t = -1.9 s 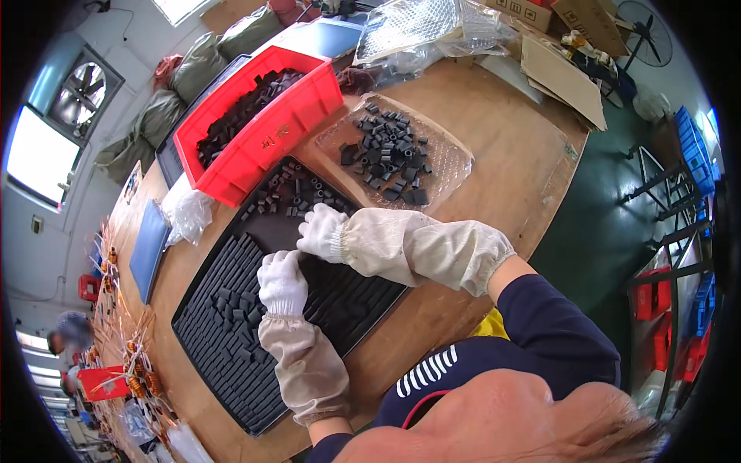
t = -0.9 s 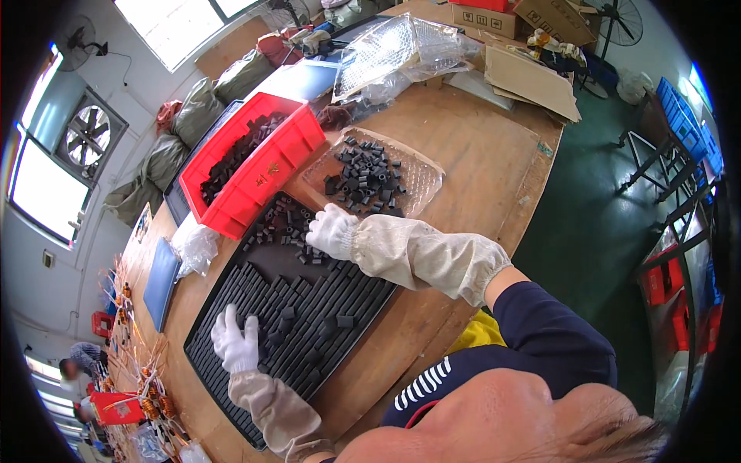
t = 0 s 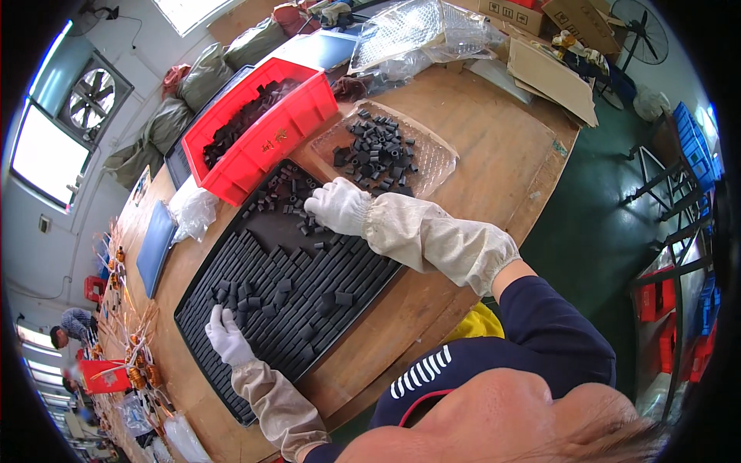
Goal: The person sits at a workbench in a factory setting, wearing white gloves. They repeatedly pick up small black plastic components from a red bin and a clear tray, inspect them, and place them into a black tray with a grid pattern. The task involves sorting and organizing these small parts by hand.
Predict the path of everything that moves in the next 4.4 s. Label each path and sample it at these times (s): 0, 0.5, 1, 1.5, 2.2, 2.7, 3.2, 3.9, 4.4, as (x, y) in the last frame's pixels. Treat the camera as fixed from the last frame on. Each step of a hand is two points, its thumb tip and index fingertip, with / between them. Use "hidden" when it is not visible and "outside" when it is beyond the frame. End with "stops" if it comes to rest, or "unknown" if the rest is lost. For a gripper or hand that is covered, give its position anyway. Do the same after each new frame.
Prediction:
left hand: (225, 311)/(214, 306) (240, 242)/(248, 232) (264, 248)/(267, 238) (273, 240)/(284, 237) (273, 253)/(276, 235) (269, 247)/(281, 232) (281, 250)/(287, 235) (273, 240)/(284, 235) (285, 240)/(287, 234)
right hand: (321, 219)/(315, 212) (279, 266)/(272, 262) (280, 250)/(275, 241) (289, 239)/(288, 235) (280, 260)/(268, 254) (279, 257)/(268, 250) (279, 250)/(269, 245) (293, 231)/(287, 225) (292, 239)/(288, 232)

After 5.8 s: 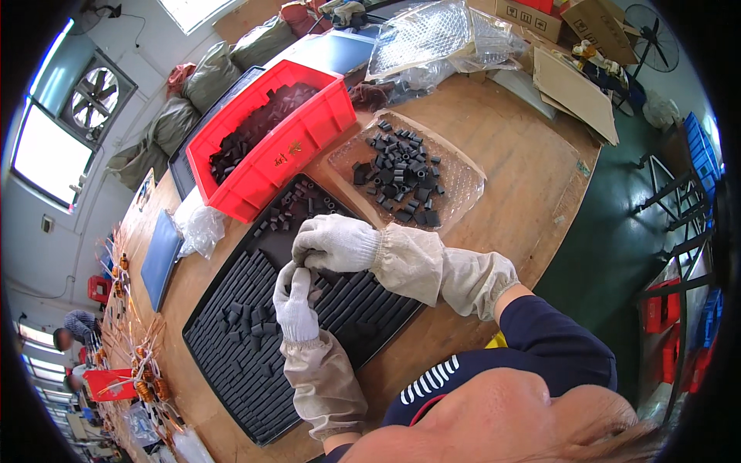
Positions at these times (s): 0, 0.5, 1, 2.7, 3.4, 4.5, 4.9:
small black tubular component: (300, 263) (300, 263) (301, 263) (290, 281) hidden hidden hidden
handful of small black components: hidden hidden hidden (299, 298) (289, 297) (271, 292) (278, 282)
left hand: (298, 270)/(300, 261) (297, 269)/(300, 260) (297, 269)/(300, 259) (274, 285)/(295, 267) (259, 280)/(292, 265) (247, 279)/(265, 261) (255, 268)/(271, 255)
right hand: (311, 266)/(305, 258) (312, 266)/(305, 257) (313, 267)/(307, 256) (307, 282)/(292, 273) (307, 261)/(293, 251) (339, 252)/(331, 249) (342, 265)/(336, 261)

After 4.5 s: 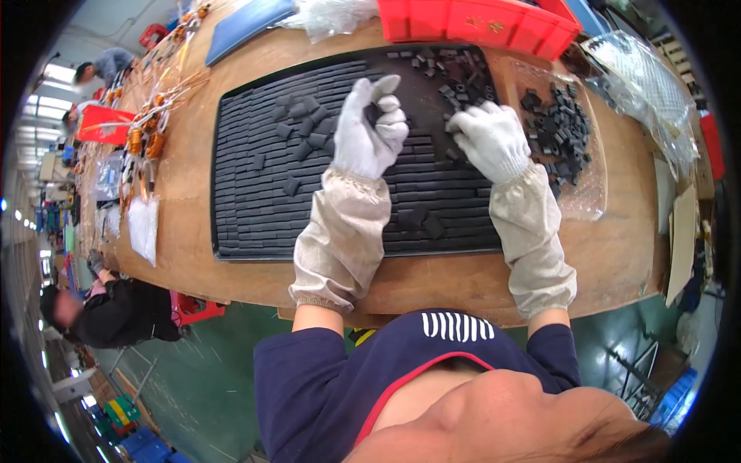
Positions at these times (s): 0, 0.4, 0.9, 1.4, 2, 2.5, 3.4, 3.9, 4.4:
handful of small black components: (373, 113) (388, 111) hidden hidden hidden hidden hidden hidden hidden
small black tubular component: hidden hidden hidden (455, 105) (466, 125) (464, 123) (461, 120) (452, 120) (429, 115)
left hand: (360, 82)/(395, 82) (377, 79)/(407, 82) (443, 107)/(456, 112) (444, 105)/(455, 104) (452, 132)/(445, 94) (451, 130)/(448, 92) (456, 127)/(460, 121) (446, 124)/(449, 119) (419, 118)/(424, 111)
right hand: (462, 139)/(459, 129) (451, 150)/(450, 142) (475, 101)/(470, 83) (465, 106)/(456, 90) (460, 127)/(444, 113) (460, 123)/(445, 110) (476, 126)/(464, 112) (455, 112)/(458, 104) (441, 130)/(442, 112)

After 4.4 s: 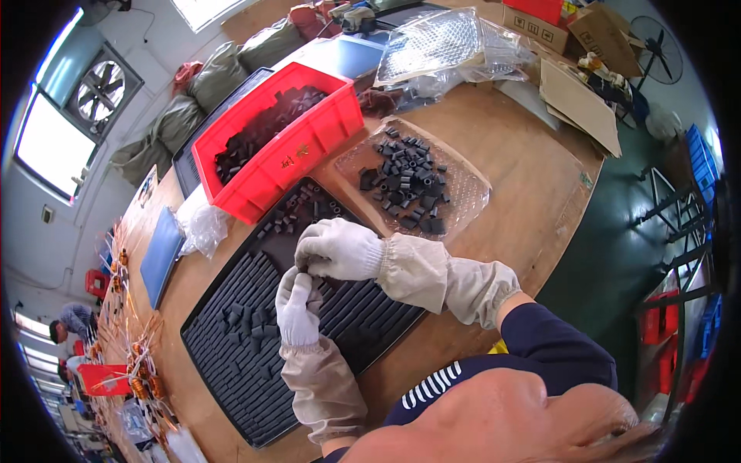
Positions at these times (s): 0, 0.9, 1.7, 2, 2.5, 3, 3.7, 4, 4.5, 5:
small black tubular component: (302, 269) (301, 269) (302, 270) (305, 271) (275, 265) hidden hidden hidden hidden hidden
small black tubular component: hidden hidden hidden hidden hidden hidden hidden hidden (305, 253) (292, 275)
left hand: (299, 275)/(299, 266) (300, 276)/(304, 266) (300, 276)/(304, 266) (301, 276)/(305, 266) (277, 274)/(269, 262) (290, 274)/(295, 260) (291, 276)/(282, 250) (289, 275)/(281, 252) (285, 273)/(280, 254) (298, 273)/(299, 249)
right hand: (315, 272)/(305, 261) (313, 274)/(306, 263) (314, 274)/(307, 262) (315, 274)/(308, 263) (326, 199)/(327, 187) (323, 215)/(321, 206) (334, 263)/(330, 261) (334, 265)/(332, 262) (313, 260)/(307, 254) (312, 276)/(298, 272)

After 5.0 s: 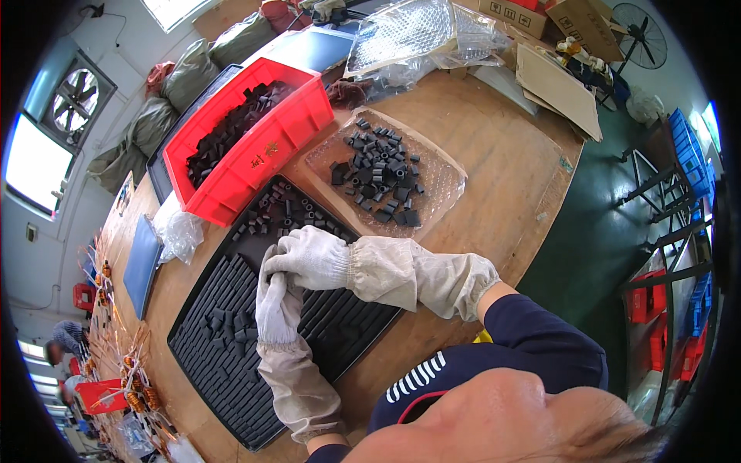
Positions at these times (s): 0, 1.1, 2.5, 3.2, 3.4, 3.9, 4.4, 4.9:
small black tubular component: (270, 277) hidden (278, 267) (289, 254) (288, 250) (291, 250) hidden hidden
left hand: (275, 275)/(275, 249) (272, 274)/(276, 259) (273, 271)/(280, 261) (290, 263)/(292, 254) (286, 261)/(293, 252) (293, 259)/(293, 251) (229, 257)/(223, 251) (230, 256)/(224, 243)
right hand: (290, 277)/(275, 273) (287, 271)/(275, 269) (289, 266)/(280, 261) (287, 248)/(283, 243) (289, 240)/(286, 239) (300, 248)/(288, 241) (295, 232)/(291, 224) (301, 252)/(298, 250)

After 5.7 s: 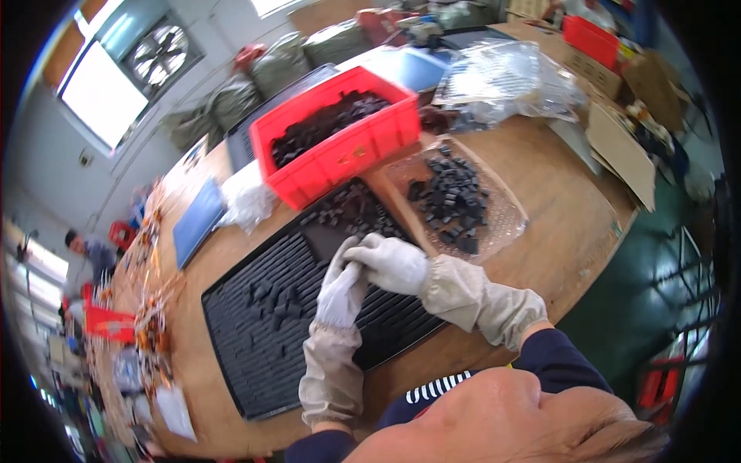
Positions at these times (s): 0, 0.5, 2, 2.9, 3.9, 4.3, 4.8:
small black tubular component: (346, 264) (366, 260) (359, 258) hidden hidden hidden hidden
left hand: (352, 263)/(353, 239) (363, 267)/(366, 242) (354, 264)/(361, 257) (295, 226)/(290, 219) (355, 254)/(349, 235) (386, 270)/(356, 232) (364, 264)/(371, 259)
right hand: (367, 270)/(351, 257) (375, 258)/(370, 252) (369, 262)/(366, 252) (394, 219)/(391, 208) (386, 249)/(379, 239) (384, 261)/(372, 256) (384, 255)/(372, 252)

